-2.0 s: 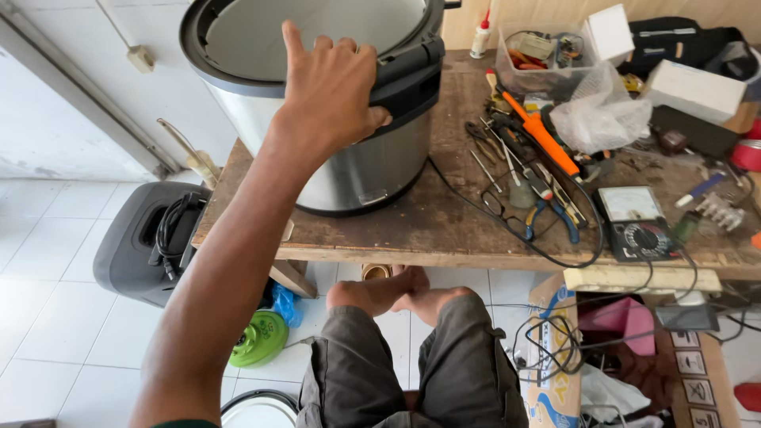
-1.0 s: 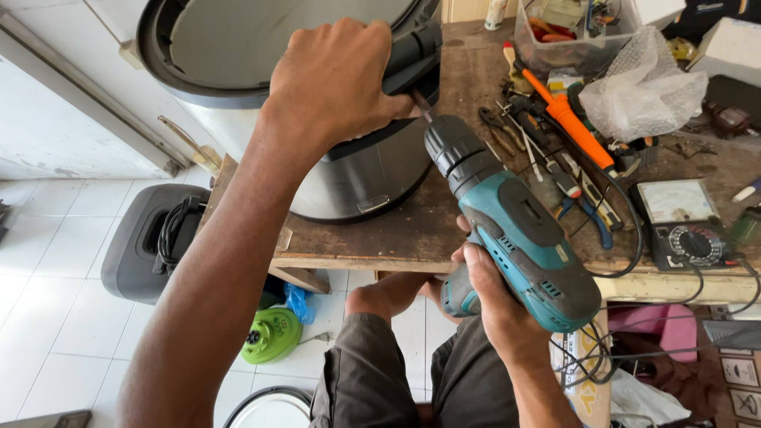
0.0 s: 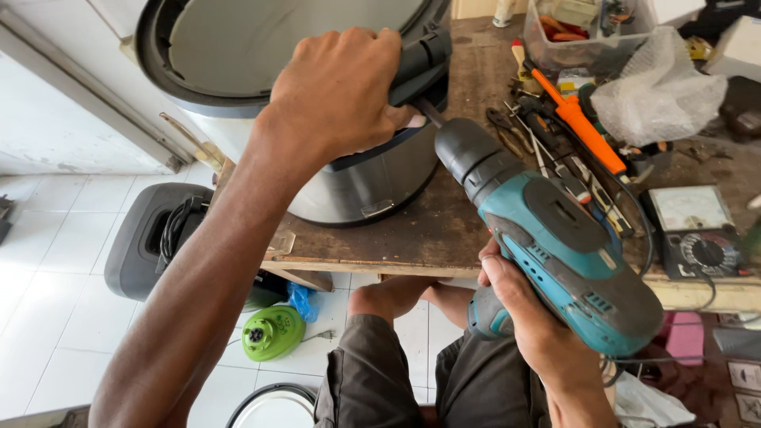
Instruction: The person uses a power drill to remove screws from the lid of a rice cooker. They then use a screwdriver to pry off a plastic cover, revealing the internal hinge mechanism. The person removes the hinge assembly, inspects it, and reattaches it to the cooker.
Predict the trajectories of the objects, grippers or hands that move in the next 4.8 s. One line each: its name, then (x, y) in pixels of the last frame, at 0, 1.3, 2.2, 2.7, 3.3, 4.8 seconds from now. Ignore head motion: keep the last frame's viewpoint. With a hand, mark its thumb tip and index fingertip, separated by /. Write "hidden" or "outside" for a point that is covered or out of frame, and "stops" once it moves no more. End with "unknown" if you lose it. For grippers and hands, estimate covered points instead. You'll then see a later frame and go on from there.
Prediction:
teal cordless drill: (545, 244) (581, 301) (403, 319) (441, 288) (437, 291) outside
stainless steel rice cooker: (307, 105) (302, 78) (337, 92) (334, 98) (330, 96) (307, 90)
left hand: (421, 115)/(371, 73) (370, 80)/(365, 94) (354, 135)/(314, 93) (364, 131)/(310, 96) (356, 129)/(313, 73) (359, 281)/(361, 278)
right hand: (495, 250)/(489, 269) (536, 308)/(501, 308) (407, 311)/(469, 242) (441, 292)/(426, 306) (431, 292)/(482, 223) (416, 296)/(426, 293)

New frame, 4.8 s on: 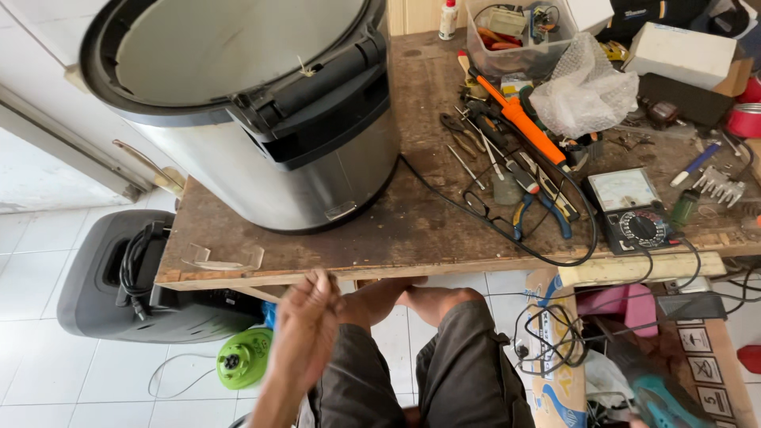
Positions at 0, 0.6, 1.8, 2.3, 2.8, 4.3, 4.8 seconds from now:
teal cordless drill: (652, 390) (615, 364) (632, 383) hidden hidden hidden hidden
black plastic hinge cover: (315, 95) (315, 95) (315, 95) (315, 95) (315, 95) (315, 95) (294, 102)
left hand: (327, 281)/(329, 278) (363, 330)/(373, 325) (525, 336)/(523, 310) (400, 268)/(377, 233) (402, 273)/(381, 242) (213, 135)/(204, 90) (225, 119)/(239, 103)
right hand: (387, 293)/(398, 291) (395, 278)/(404, 282) (527, 323)/(501, 311) (643, 122)/(640, 119) (655, 115)/(649, 102) (284, 139)/(306, 56) (314, 120)/(293, 61)

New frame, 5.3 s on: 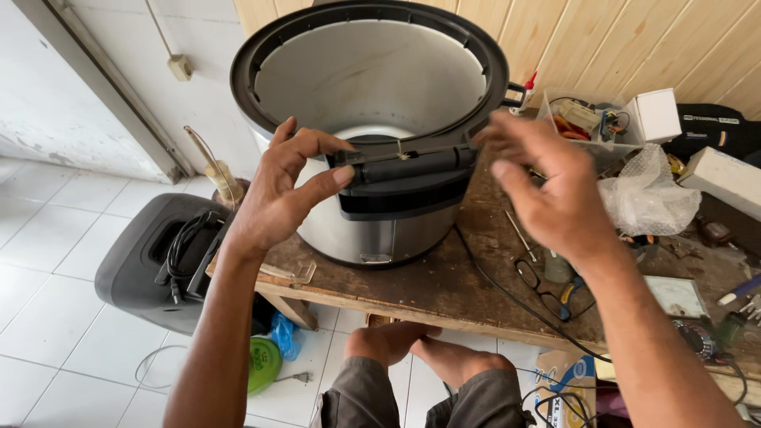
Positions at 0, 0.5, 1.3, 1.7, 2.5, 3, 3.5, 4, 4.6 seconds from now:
stainless steel rice cooker: (375, 133) (375, 133) (361, 142) (358, 145) (370, 139) (360, 130) (359, 130) (366, 133) (360, 139)
black plastic hinge cover: (407, 172) (422, 164) (411, 172) (415, 175) (438, 171) (428, 165) stops
thin metal screwdriver: (520, 235) hidden hidden hidden (515, 217) (515, 184) (485, 179) (448, 164) (438, 148)
left hand: (349, 170)/(354, 150) (404, 175)/(402, 145) (403, 200)/(387, 169) (407, 196)/(389, 163) (424, 200)/(411, 153) (444, 184)/(410, 163) (451, 181)/(402, 165) (453, 185)/(402, 164) (448, 182)/(401, 169)
right hand: (496, 166)/(491, 115) (443, 178)/(441, 144) (449, 168)/(454, 168) (430, 180)/(451, 160) (515, 228)/(524, 237) (522, 197)/(512, 188) (497, 181)/(497, 179) (489, 149)/(478, 159) (478, 131)/(486, 154)

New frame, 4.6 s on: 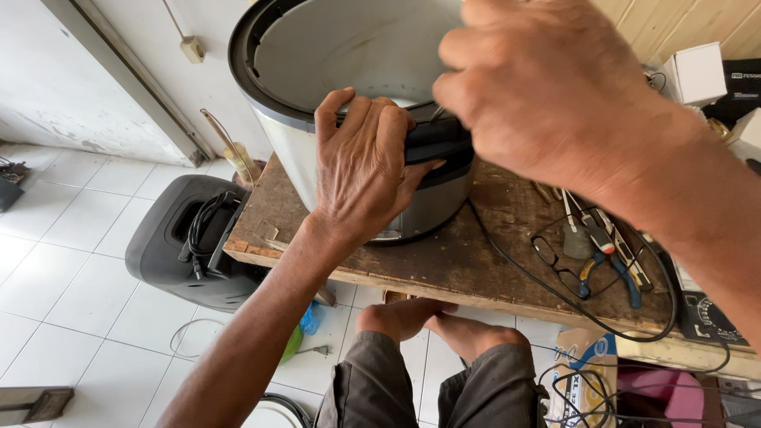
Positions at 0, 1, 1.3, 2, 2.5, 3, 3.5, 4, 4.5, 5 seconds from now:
stainless steel rice cooker: (369, 113) (382, 100) (387, 100) (386, 98) (395, 98) (393, 102) (402, 93) (396, 107) (384, 127) (384, 127)
black plastic hinge cover: (430, 137) (436, 145) (439, 134) (433, 137) (436, 133) (439, 136) (419, 143) (403, 145) (374, 152) (374, 152)
thin metal screwdriver: (439, 112) (435, 120) (519, 108) (477, 155) (487, 160) (491, 152) (452, 176) (495, 211) (461, 230) (457, 228)
left hand: (450, 148)/(400, 136) (452, 157)/(410, 135) (450, 150)/(407, 138) (462, 149)/(405, 140) (470, 151)/(408, 136) (475, 140)/(410, 139) (458, 165)/(386, 138) (400, 170)/(380, 134) (293, 184)/(262, 137) (343, 182)/(301, 129)
right hand: (482, 91)/(491, 117) (446, 114)/(436, 115) (520, 115)/(522, 121) (482, 152)/(487, 167) (487, 161)/(503, 174) (503, 148)/(517, 192) (439, 174)/(462, 178) (501, 225)/(495, 220) (471, 244)/(463, 231) (464, 246)/(457, 229)

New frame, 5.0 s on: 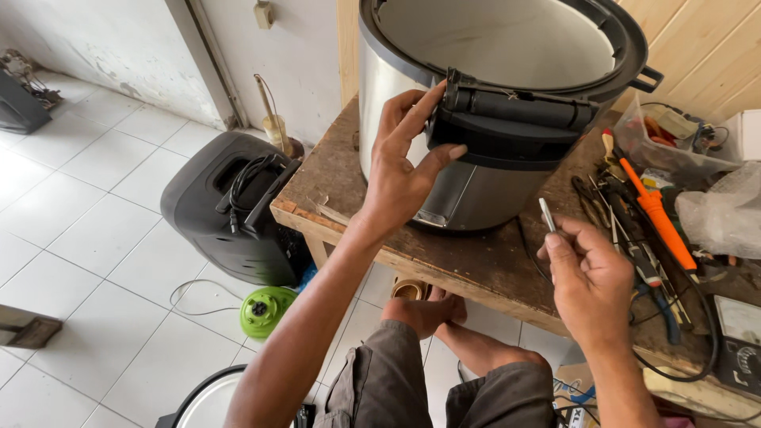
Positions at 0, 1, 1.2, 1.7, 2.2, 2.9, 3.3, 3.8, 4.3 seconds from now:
stainless steel rice cooker: (490, 109) (468, 99) (470, 97) (488, 107) stops
black plastic hinge cover: (518, 117) (489, 116) (491, 114) hidden hidden hidden hidden (443, 361) (443, 361)
thin metal screwdriver: (548, 219) (506, 90) (532, 74) (517, 178) hidden hidden (562, 258) stops
left hand: (459, 146)/(438, 85) (453, 102)/(459, 103) (451, 98)/(461, 100) (409, 130)/(415, 92) (393, 319)/(392, 306) (402, 350)/(397, 333) (403, 357)/(397, 334) (406, 355)/(405, 329) (413, 390)/(410, 362)
right hand: (554, 237)/(546, 220) (527, 73)/(552, 96) (504, 106)/(534, 102) (519, 180)/(541, 178) (552, 367)/(552, 370) (560, 364)/(561, 355) (570, 278)/(568, 268) stops

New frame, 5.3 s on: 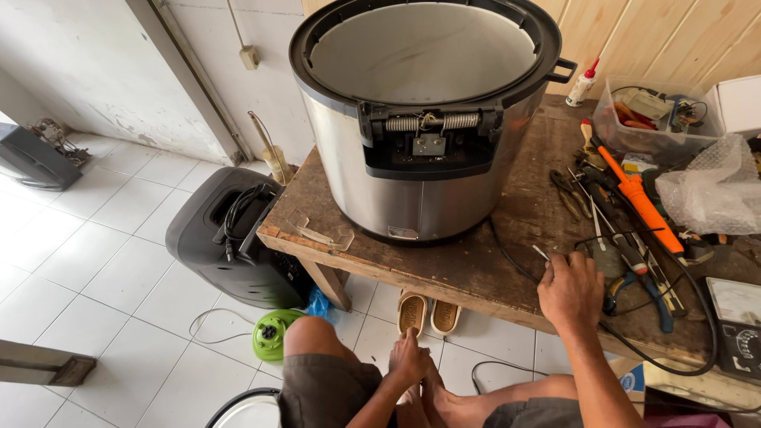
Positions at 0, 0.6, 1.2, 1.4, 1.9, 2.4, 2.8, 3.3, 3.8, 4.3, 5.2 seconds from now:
black plastic hinge cover: hidden (422, 338) (425, 331) (435, 369) (392, 313) (442, 341) (510, 271) (524, 260) (500, 267) stops
thin metal screwdriver: (542, 253) (544, 249) (545, 249) (540, 249) (551, 283) stops
left hand: (423, 353)/(418, 335) (433, 340)/(421, 323) (429, 343)/(422, 313) (429, 366)/(421, 341) (382, 328)/(370, 295) (401, 325)/(411, 328) (350, 156)/(345, 124) (366, 98)/(378, 95) (355, 115)/(364, 90) (363, 104)/(371, 100) (375, 119)/(371, 105)
right hand: (550, 268)/(550, 258) (552, 269)/(552, 258) (554, 268)/(554, 256) (551, 268)/(553, 253) (469, 298)/(459, 284) (477, 340)/(478, 307) (532, 283)/(542, 262) (542, 271)/(566, 251) (522, 172)/(533, 133) (481, 121)/(477, 99) (486, 120)/(480, 99)

